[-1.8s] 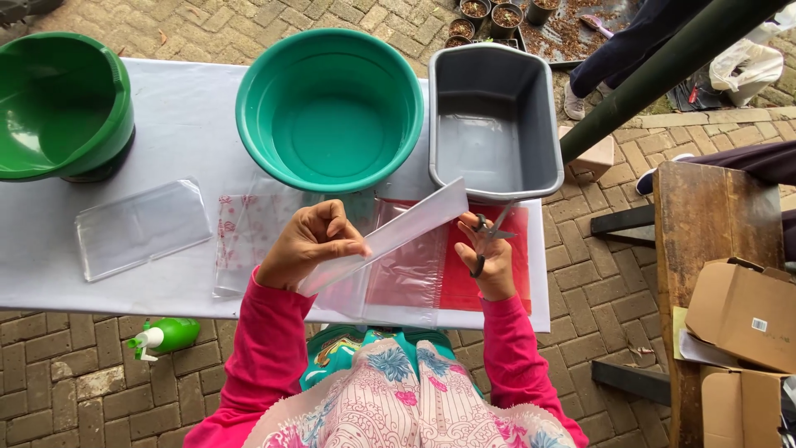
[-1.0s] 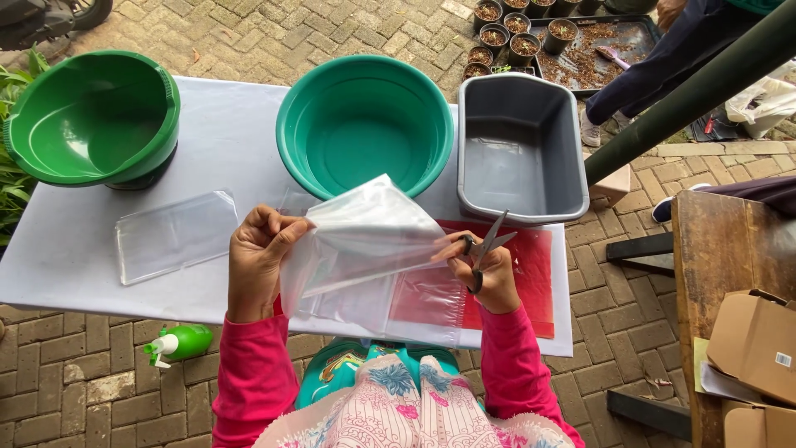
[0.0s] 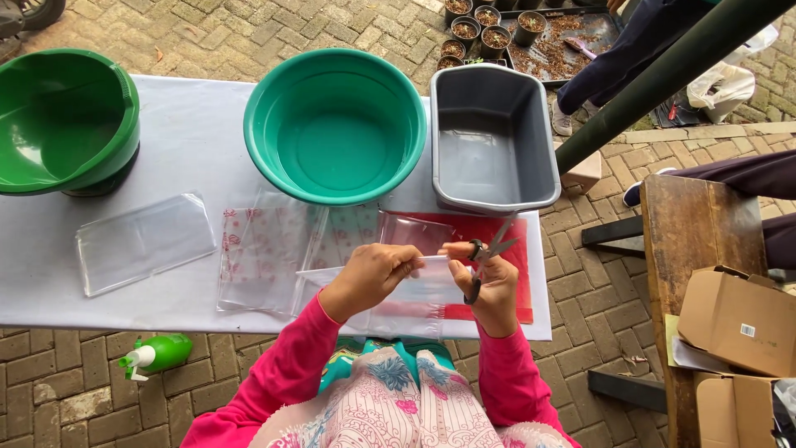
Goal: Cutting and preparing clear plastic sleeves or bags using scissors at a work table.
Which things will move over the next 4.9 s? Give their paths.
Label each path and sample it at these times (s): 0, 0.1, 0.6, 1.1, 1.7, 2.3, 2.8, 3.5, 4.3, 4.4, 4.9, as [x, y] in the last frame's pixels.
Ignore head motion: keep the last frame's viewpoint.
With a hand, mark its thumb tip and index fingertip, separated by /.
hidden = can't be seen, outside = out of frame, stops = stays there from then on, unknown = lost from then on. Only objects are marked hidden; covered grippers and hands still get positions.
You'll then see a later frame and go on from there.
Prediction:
black-handled scissors: [486, 254] [489, 256] [495, 261] [505, 282] [503, 281] [493, 285] [506, 278] [534, 242] [403, 255] [404, 254] [425, 265]
single clear plastic bag: [404, 284] [406, 287] [424, 287] [439, 286] [446, 287] [440, 287] [435, 288] [423, 276] [329, 293] [331, 295] [357, 292]
left hand: [418, 263]/[420, 262] [422, 260]/[423, 261] [480, 258]/[470, 255] [488, 259]/[481, 258] [491, 258]/[486, 260] [480, 262]/[480, 261] [473, 264]/[470, 263] [372, 249]/[370, 250] [344, 252]/[347, 247] [347, 254]/[350, 249] [384, 262]/[387, 258]
right hand: [453, 264]/[453, 250] [454, 264]/[453, 255] [475, 272]/[477, 276] [492, 303]/[513, 310] [495, 302]/[505, 304] [489, 300]/[496, 309] [491, 285]/[493, 298] [503, 256]/[502, 255] [377, 269]/[377, 261] [376, 267]/[378, 264] [396, 273]/[399, 271]

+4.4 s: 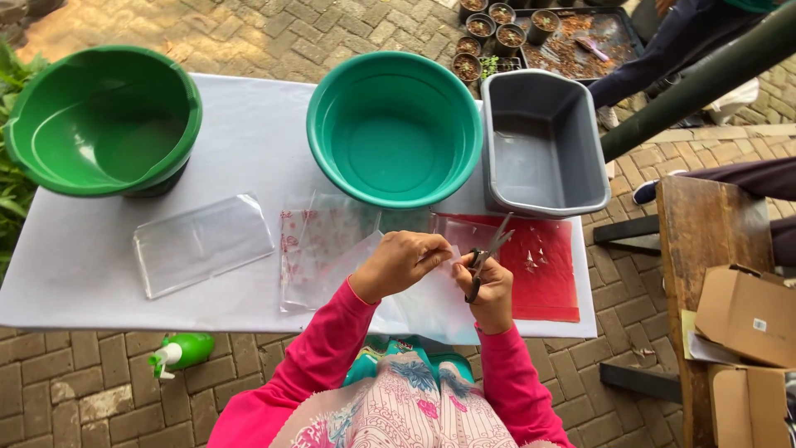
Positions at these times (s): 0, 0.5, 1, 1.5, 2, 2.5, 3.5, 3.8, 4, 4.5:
black-handled scissors: [485, 255] [500, 265] [523, 277] [544, 278] [552, 280] [539, 285] [549, 277] [574, 277] [548, 259] [368, 313]
single clear plastic bag: [420, 296] [441, 292] [460, 291] [490, 286] [491, 287] [480, 289] [486, 284] [482, 287] [457, 276] [344, 283]
left hand: [448, 256]/[447, 251] [472, 263]/[471, 259] [495, 258]/[498, 255] [533, 262]/[534, 259] [538, 259]/[535, 262] [524, 263]/[525, 265] [518, 227]/[512, 224] [449, 269]/[446, 264] [406, 267]/[410, 268] [288, 265]/[307, 263]
right hand: [457, 268]/[458, 265] [471, 273]/[473, 271] [504, 302]/[517, 299] [531, 299]/[555, 306] [537, 295]/[559, 307] [525, 296]/[538, 310] [525, 297]/[523, 292] [541, 293]/[537, 292] [519, 279]/[513, 278] [387, 305]/[378, 292]

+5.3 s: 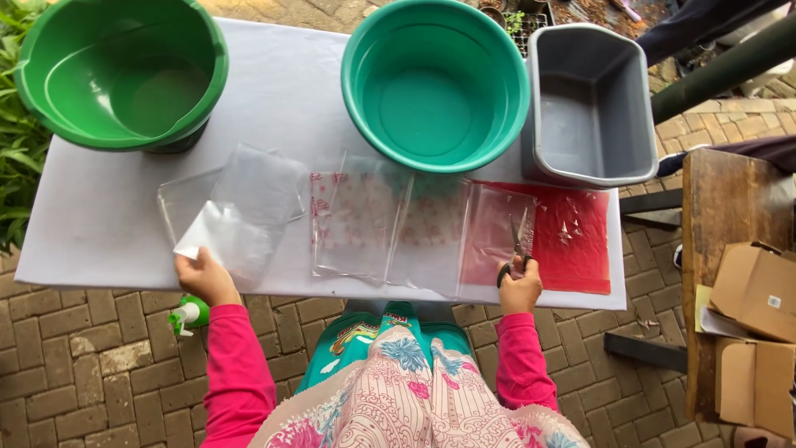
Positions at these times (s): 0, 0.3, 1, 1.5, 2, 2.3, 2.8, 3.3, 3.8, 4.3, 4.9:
black-handled scissors: [517, 249] [552, 252] [553, 225] [576, 215] [568, 259] [558, 252] [550, 247] [543, 260] [534, 262] [532, 253] [521, 249]
single clear plastic bag: [244, 214] [261, 209] stops
bunch of clear plastic sleeves: [429, 230] [429, 230] [429, 230] [429, 230] [429, 230] [474, 231] [482, 230] [486, 229] [478, 227] [489, 229] [406, 191]
left hand: [201, 247]/[185, 247] [319, 230]/[304, 210] [349, 238]/[331, 219] [354, 231]/[339, 206] [474, 307]/[500, 270] [477, 282]/[482, 271] [465, 253]/[467, 253] [466, 246]/[468, 253] [470, 249]/[464, 220] [492, 278]/[496, 265] [379, 211]/[372, 209]
right hand: [500, 262]/[515, 258] [531, 262]/[544, 264] [527, 223]/[530, 213] [554, 206]/[562, 202] [551, 257]/[546, 255] [538, 260]/[544, 264] [535, 263]/[558, 264] [524, 272]/[522, 279] [515, 268]/[513, 270] [509, 262]/[505, 268] [517, 266]/[546, 257]

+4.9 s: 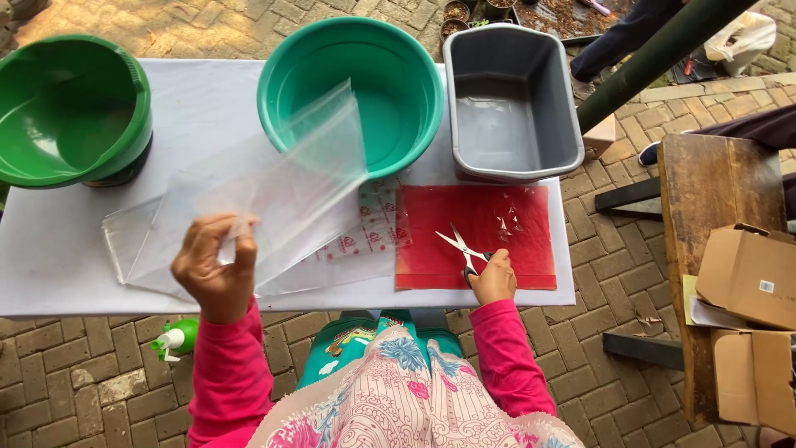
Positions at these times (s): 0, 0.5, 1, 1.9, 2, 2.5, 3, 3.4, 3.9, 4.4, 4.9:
black-handled scissors: [466, 251] [431, 260] stops
bunch of clear plastic sleeves: [264, 205] [177, 203] [129, 246] [133, 219] [138, 212] [171, 210] [178, 204] [193, 210] [211, 217] [245, 225] [251, 230]
small clear plastic scraps: [507, 225] [507, 225] [507, 225] [507, 225] [507, 225] [507, 225] [507, 225] [507, 225] [507, 225] [483, 230] [490, 228]
left hand: [245, 226]/[241, 225] [106, 257]/[117, 254] [53, 324]/[61, 318] [73, 281]/[81, 272] [80, 279]/[86, 269] [98, 263]/[105, 257] [112, 262]/[116, 258] [120, 263]/[122, 261] [137, 267]/[142, 262] [176, 261]/[180, 257] [181, 265]/[182, 264]
right hand: [466, 269]/[493, 258] [445, 232]/[451, 223] [385, 177]/[383, 170] [406, 194]/[415, 185] [429, 209]/[439, 200] [451, 200]/[466, 192] [431, 191]/[450, 185] [433, 183]/[457, 178] [515, 214]/[513, 202] [488, 227]/[485, 212] [484, 229]/[485, 224]

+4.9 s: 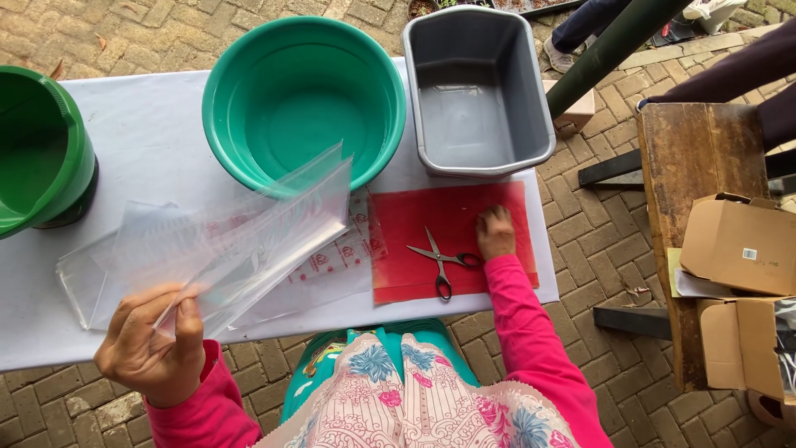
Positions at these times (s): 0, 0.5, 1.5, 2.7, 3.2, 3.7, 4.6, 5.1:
bunch of clear plastic sleeves: [249, 249] [253, 247] [263, 242] [260, 242] [260, 242] [260, 243] [262, 235] [267, 238]
small clear plastic scraps: [488, 218] [483, 224] [469, 214] [475, 231] [482, 146] [447, 155] stops
left hand: [181, 295]/[182, 294] [188, 293]/[192, 288] [207, 279]/[208, 279] [208, 279]/[206, 275] [205, 281]/[204, 275] [201, 286]/[197, 280] [207, 271]/[208, 270] [213, 277]/[212, 275]
right hand: [481, 219]/[482, 214] [490, 243]/[493, 214] [471, 231]/[460, 206] [472, 232]/[470, 229] [482, 142]/[478, 136] [483, 145]/[476, 142] [480, 237]/[476, 223] [471, 241]/[470, 232]

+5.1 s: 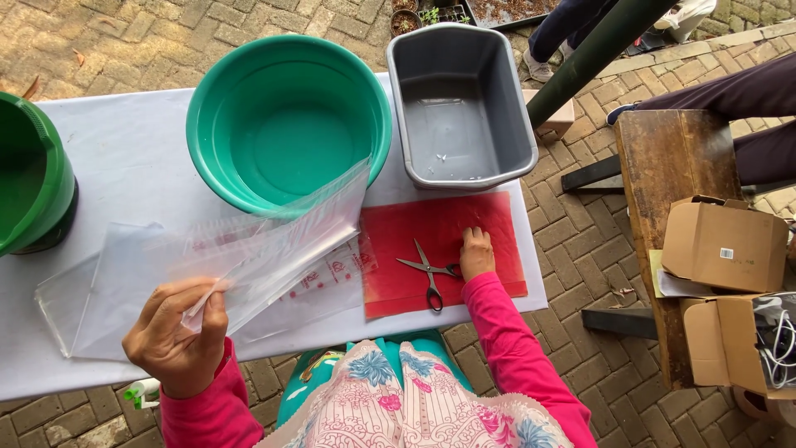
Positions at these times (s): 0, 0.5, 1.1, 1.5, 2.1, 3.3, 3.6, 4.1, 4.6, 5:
bunch of clear plastic sleeves: [267, 249] [265, 250] [270, 255] [277, 261] [292, 264] [279, 287] [283, 285] [284, 291] stops
left hand: [214, 290]/[213, 287] [210, 298]/[207, 297] [204, 307]/[204, 306] [218, 303]/[217, 302] [235, 317]/[233, 316] [262, 302]/[259, 297] [297, 294]/[296, 291] [319, 305]/[319, 299] [312, 297]/[307, 255] [311, 303]/[308, 243]
right hand: [466, 245]/[466, 237] [479, 156]/[479, 153] [488, 200]/[486, 196] [468, 246]/[473, 244] [463, 245]/[471, 246] [448, 185]/[456, 187] [357, 259]/[354, 240] [348, 268]/[348, 265] [338, 280]/[345, 276] [351, 281]/[353, 282]

